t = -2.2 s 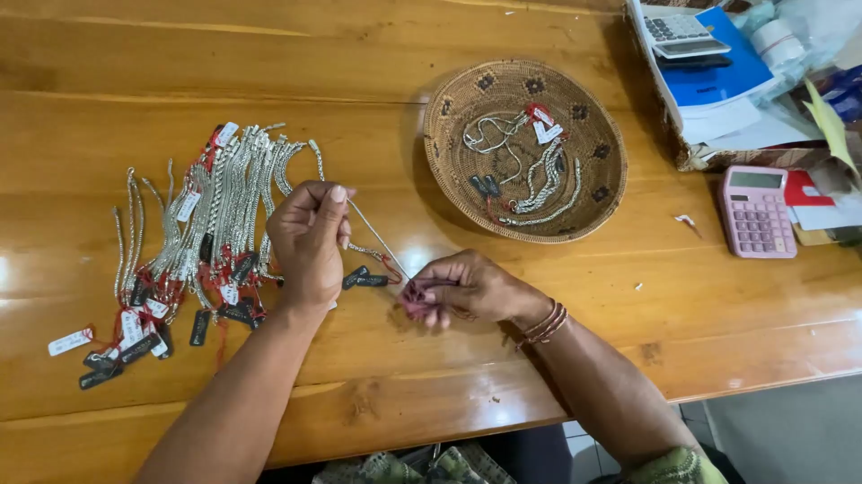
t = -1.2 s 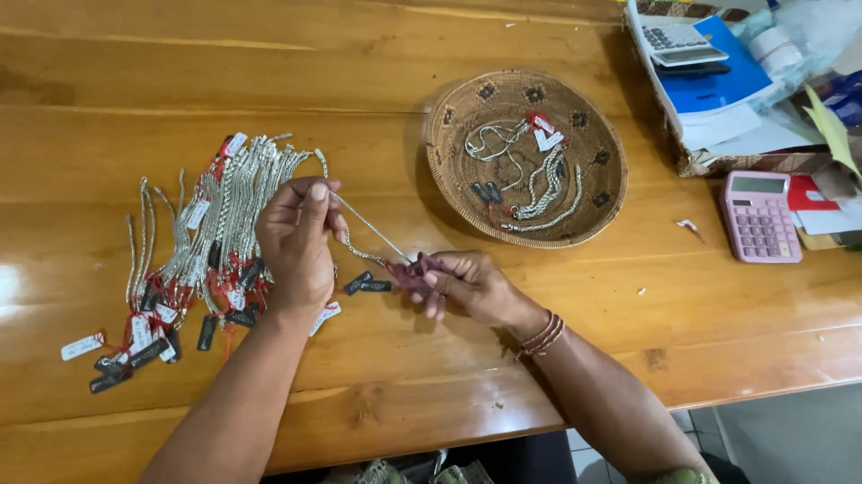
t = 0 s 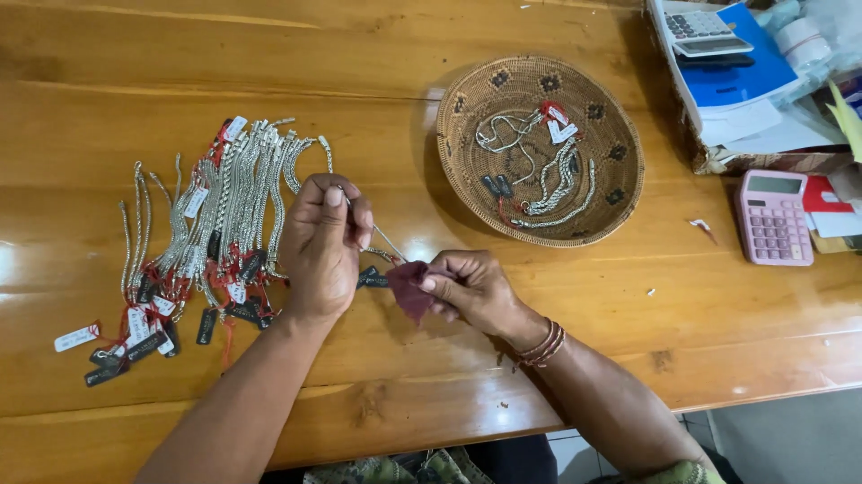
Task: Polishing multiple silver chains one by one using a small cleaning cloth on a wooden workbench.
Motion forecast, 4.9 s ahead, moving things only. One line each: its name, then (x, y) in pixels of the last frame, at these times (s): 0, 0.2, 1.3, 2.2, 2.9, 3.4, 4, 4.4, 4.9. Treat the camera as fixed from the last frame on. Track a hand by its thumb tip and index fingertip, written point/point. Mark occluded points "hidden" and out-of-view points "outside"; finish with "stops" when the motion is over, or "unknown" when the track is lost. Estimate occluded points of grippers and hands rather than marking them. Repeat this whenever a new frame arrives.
thin silver chain with tags: (384, 237) (398, 239) (408, 250) (400, 232) (420, 243) (417, 241) (419, 246) (417, 249) (411, 245)
small maroon polishing cloth: (411, 289) (417, 288) (410, 293) (416, 254) (426, 273) (420, 278) (425, 284) stops
left hand: (338, 189)/(355, 195) (352, 196)/(365, 195) (384, 215)/(394, 211) (388, 217)/(398, 210) (410, 239)/(415, 235) (411, 239)/(421, 232) (416, 244)/(430, 239) (409, 239)/(424, 237) (400, 232)/(412, 232)
right hand: (427, 277)/(427, 286) (422, 273)/(416, 286) (412, 271)/(416, 287) (413, 249)/(408, 253) (418, 253)/(422, 268) (419, 254)/(410, 262) (422, 262)/(415, 269) (426, 268)/(418, 273) (427, 260)/(429, 284)

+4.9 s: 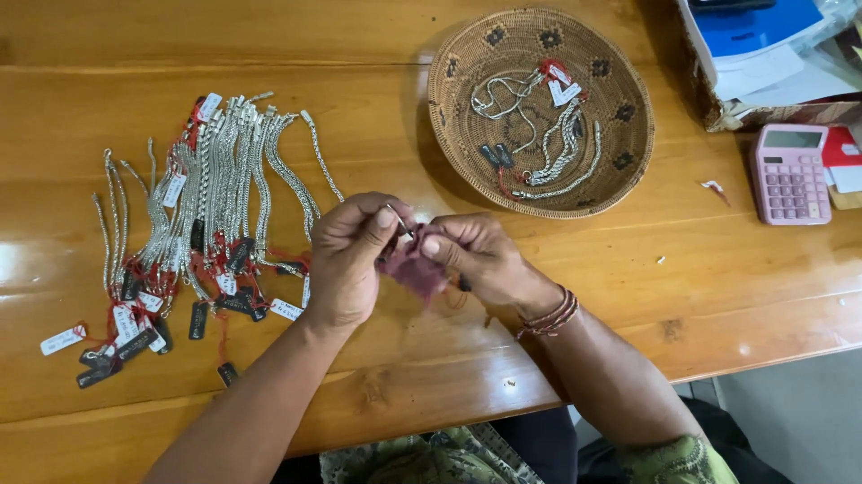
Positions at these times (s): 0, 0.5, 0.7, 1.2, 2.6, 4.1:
thin silver chain with tags: (403, 223) (380, 218) (384, 218) (371, 219) (370, 221) (399, 214)
small maroon polishing cloth: (415, 266) (409, 276) (411, 273) (413, 294) (399, 276) (412, 254)
left hand: (391, 210)/(403, 209) (357, 185)/(372, 183) (356, 185)/(373, 182) (326, 170)/(344, 166) (340, 179)/(358, 175) (395, 213)/(406, 213)
right hand: (420, 239)/(424, 263) (418, 266)/(415, 277) (419, 263)/(413, 273) (422, 288)/(413, 290) (410, 268)/(400, 274) (421, 241)/(419, 260)

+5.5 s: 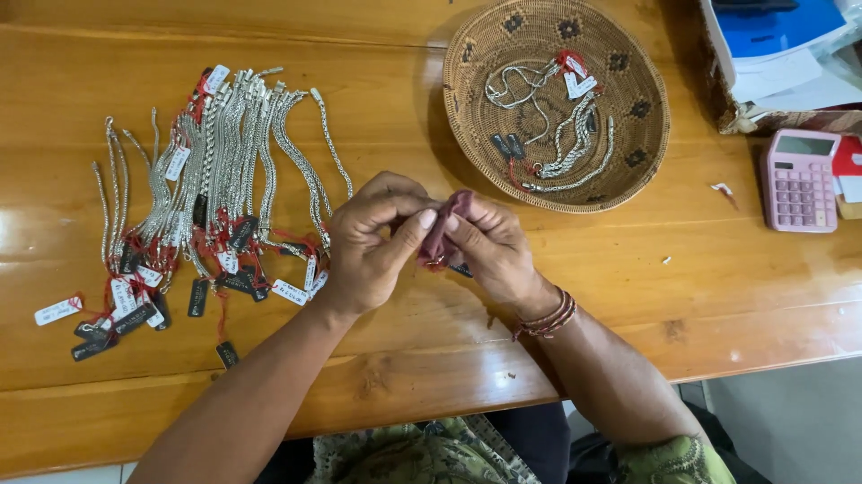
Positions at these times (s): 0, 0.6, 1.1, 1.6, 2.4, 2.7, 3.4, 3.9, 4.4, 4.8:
thin silver chain with tags: hidden hidden hidden (403, 213) (423, 197) (433, 212) (415, 226) (415, 221) (414, 215) (422, 196)
small maroon polishing cloth: (443, 226) (434, 227) (437, 237) (434, 233) (425, 235) (435, 233) (422, 242) (430, 238) (415, 248) (422, 236)
left hand: (432, 213)/(441, 207) (427, 204)/(430, 206) (430, 209)/(428, 210) (435, 215)/(436, 220) (424, 201)/(422, 212) (441, 218)/(434, 213) (418, 197)/(416, 201) (421, 202)/(423, 207) (408, 193)/(412, 202) (419, 200)/(417, 204)
right hand: (442, 215)/(437, 238) (434, 215)/(429, 240) (431, 224)/(434, 247) (433, 222)/(441, 233) (431, 221)/(433, 237) (431, 225)/(430, 233) (433, 223)/(427, 234) (439, 221)/(437, 237) (424, 236)/(418, 245) (430, 225)/(428, 241)

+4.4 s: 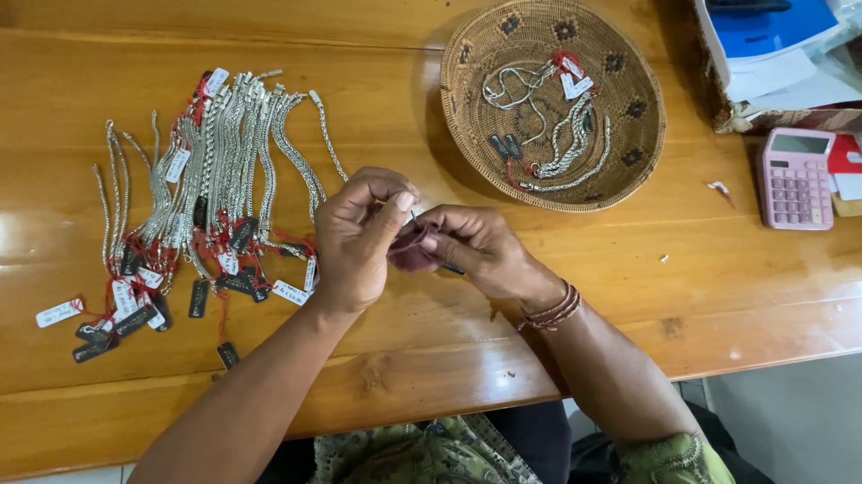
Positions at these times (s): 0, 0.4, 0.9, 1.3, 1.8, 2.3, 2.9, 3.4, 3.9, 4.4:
thin silver chain with tags: (412, 215) (420, 196) (422, 213) (415, 211) (408, 213) (396, 209) (381, 204) (369, 202) (367, 204) (361, 196)
small maroon polishing cloth: (414, 247) (421, 235) (444, 248) (421, 251) (434, 255) (415, 257) (415, 264) (410, 263) (413, 269) (406, 255)
left hand: (407, 193)/(410, 202) (417, 200)/(415, 204) (410, 194)/(410, 203) (407, 194)/(408, 205) (392, 187)/(395, 197) (368, 175)/(377, 187) (348, 162)/(356, 173) (324, 151)/(338, 162) (316, 145)/(328, 158) (309, 143)/(322, 156)
right hand: (422, 236)/(416, 244) (428, 224)/(427, 241) (438, 212)/(433, 241) (433, 223)/(425, 239) (421, 228)/(416, 261) (421, 240)/(411, 245) (423, 247)/(416, 260) (416, 250)/(408, 265) (407, 265)/(396, 275) (417, 251)/(408, 261)

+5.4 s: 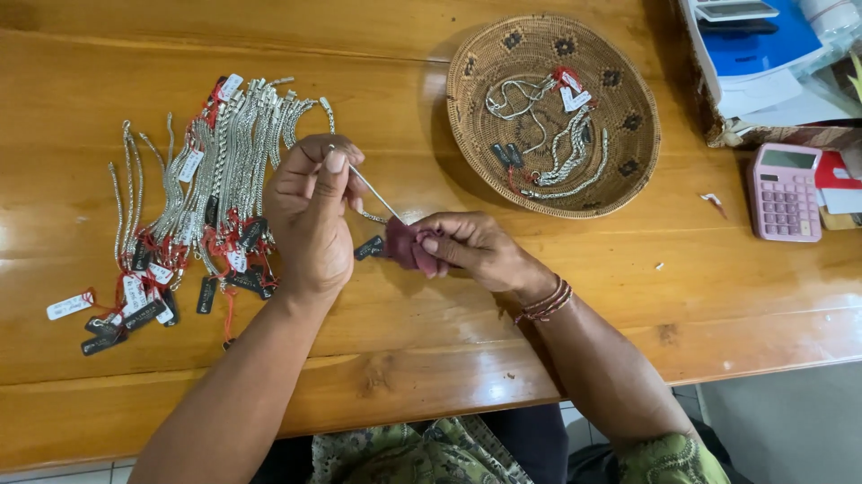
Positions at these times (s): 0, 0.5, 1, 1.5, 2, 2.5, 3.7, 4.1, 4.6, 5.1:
thin silver chain with tags: (377, 195) (380, 196) (391, 206) (396, 199) (397, 198) (408, 208) (427, 208) (432, 206) (438, 205) hidden
small maroon polishing cloth: (411, 245) (414, 248) (419, 264) (426, 240) (416, 232) (415, 239) (440, 240) (443, 232) (434, 233) (450, 204)
left hand: (336, 152)/(349, 162) (338, 155)/(353, 165) (357, 164)/(372, 174) (367, 171)/(379, 184) (383, 182)/(391, 193) (389, 183)/(396, 194) (425, 206)/(426, 210) (431, 211)/(431, 217) (422, 206)/(438, 203) (435, 216)/(473, 219)
right hand: (424, 242)/(410, 246) (422, 238)/(416, 249) (427, 248)/(416, 261) (439, 227)/(427, 245) (430, 230)/(420, 243) (427, 228)/(418, 243) (444, 220)/(438, 237) (449, 214)/(441, 237) (439, 218)/(430, 232) (470, 200)/(451, 197)

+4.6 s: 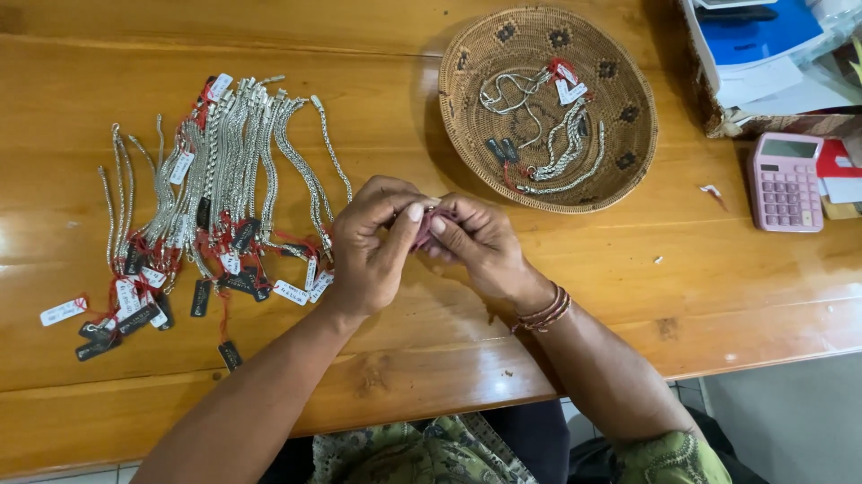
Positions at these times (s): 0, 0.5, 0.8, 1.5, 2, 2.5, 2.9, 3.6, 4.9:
thin silver chain with tags: (431, 203) hidden hidden hidden hidden (421, 207) (429, 210) (406, 194) (407, 229)
small maroon polishing cloth: (428, 231) (444, 202) (454, 199) (442, 209) (450, 208) (449, 217) (454, 213) (408, 253) (416, 235)
left hand: (415, 205)/(431, 202) (429, 214)/(467, 216) (468, 238)/(460, 208) (457, 240)/(451, 256) (431, 217)/(441, 228) (455, 219)/(461, 245) (457, 226)/(460, 250) (399, 201)/(413, 203) (404, 195)/(408, 192)
right hand: (433, 217)/(424, 231) (465, 198)/(445, 195) (468, 180)/(441, 181) (458, 197)/(442, 224) (465, 201)/(464, 213) (451, 207)/(445, 224) (460, 195)/(444, 221) (420, 253)/(399, 251) (443, 210)/(434, 193)

